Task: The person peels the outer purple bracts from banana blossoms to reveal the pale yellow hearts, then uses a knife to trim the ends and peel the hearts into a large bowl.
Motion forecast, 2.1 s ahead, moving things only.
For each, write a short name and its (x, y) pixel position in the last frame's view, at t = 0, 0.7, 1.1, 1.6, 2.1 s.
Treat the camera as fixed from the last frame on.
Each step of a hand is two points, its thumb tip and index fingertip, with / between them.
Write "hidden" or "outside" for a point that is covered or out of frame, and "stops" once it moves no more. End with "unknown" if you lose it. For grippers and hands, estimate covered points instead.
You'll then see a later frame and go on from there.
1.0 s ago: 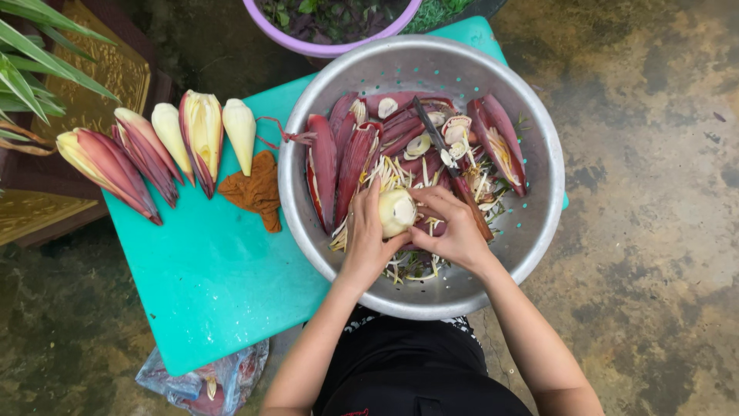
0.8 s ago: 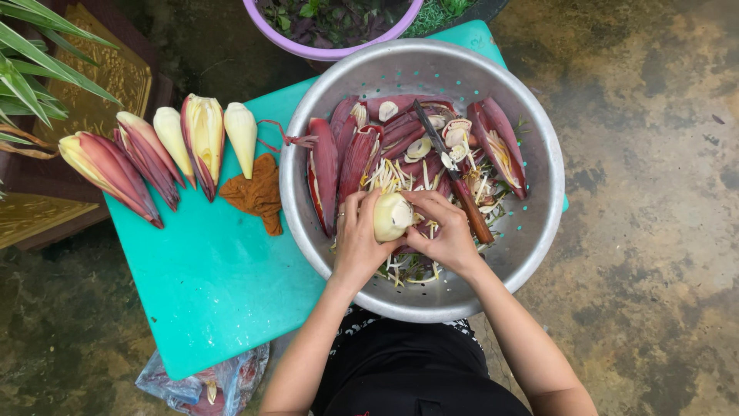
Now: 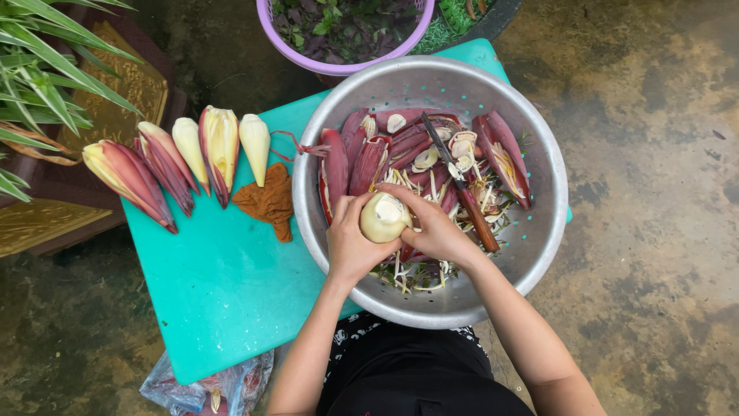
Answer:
pale yellow banana blossom heart: (385, 217) (386, 207) (398, 206) (398, 185) (408, 187)
left hand: (401, 235)/(375, 195) (402, 231)/(375, 186) (403, 236)/(392, 182) (427, 203)/(381, 160) (438, 206)/(389, 167)
right hand: (405, 230)/(381, 186) (401, 227)/(390, 179) (420, 217)/(406, 174) (422, 204)/(417, 161) (422, 205)/(430, 169)

